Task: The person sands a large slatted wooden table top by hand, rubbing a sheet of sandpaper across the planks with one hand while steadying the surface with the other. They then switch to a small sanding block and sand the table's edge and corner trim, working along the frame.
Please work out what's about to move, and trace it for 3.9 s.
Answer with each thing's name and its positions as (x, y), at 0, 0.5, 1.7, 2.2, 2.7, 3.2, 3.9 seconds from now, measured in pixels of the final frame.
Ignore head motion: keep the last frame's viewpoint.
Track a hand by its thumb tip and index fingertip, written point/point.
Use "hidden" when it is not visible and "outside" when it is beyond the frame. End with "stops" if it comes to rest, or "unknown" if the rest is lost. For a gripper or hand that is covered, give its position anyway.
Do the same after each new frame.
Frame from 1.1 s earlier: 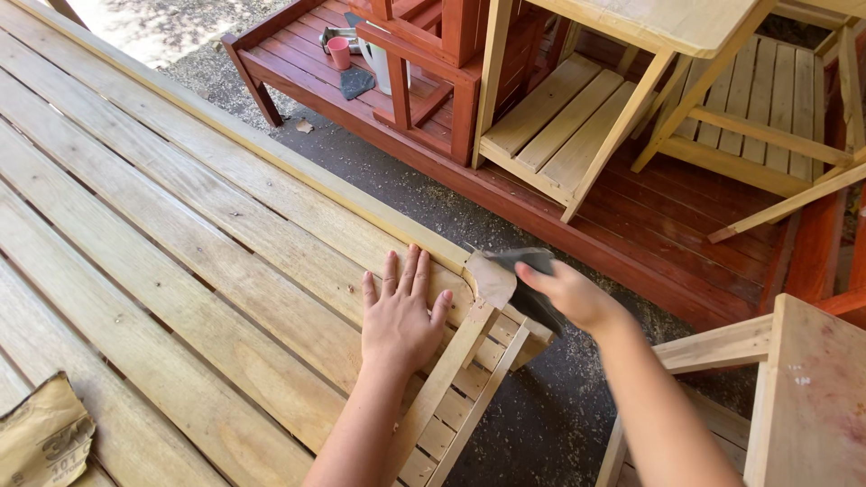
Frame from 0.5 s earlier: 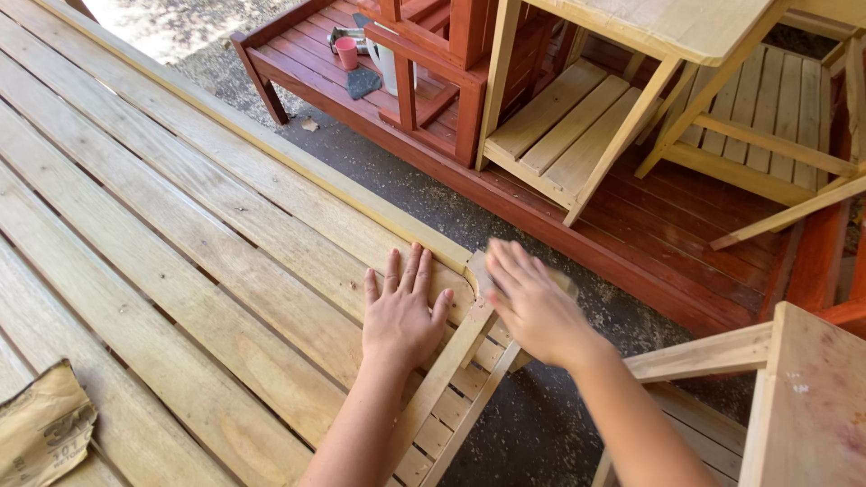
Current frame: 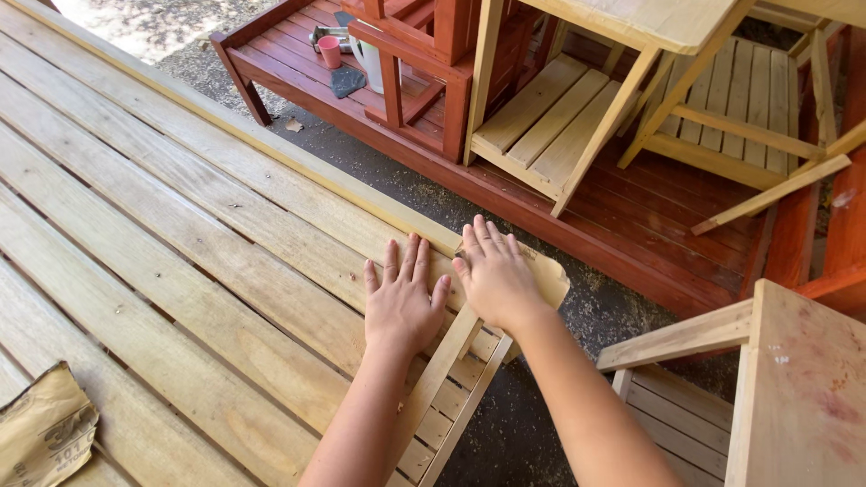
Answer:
folded sandpaper sheet, dark grey with tan backing: (536, 277) (509, 280) (471, 381) (468, 399) (474, 398) (474, 392) (472, 343)
left hand: (447, 278)/(418, 239) (450, 275)/(422, 235) (390, 307)/(374, 269) (387, 315)/(370, 275) (376, 308)/(359, 273) stops
right hand: (457, 272)/(470, 232) (501, 273)/(518, 242) (393, 366)/(423, 315) (374, 387)/(402, 332) (380, 390)/(398, 336) (381, 382)/(398, 326) (453, 334)/(488, 307)

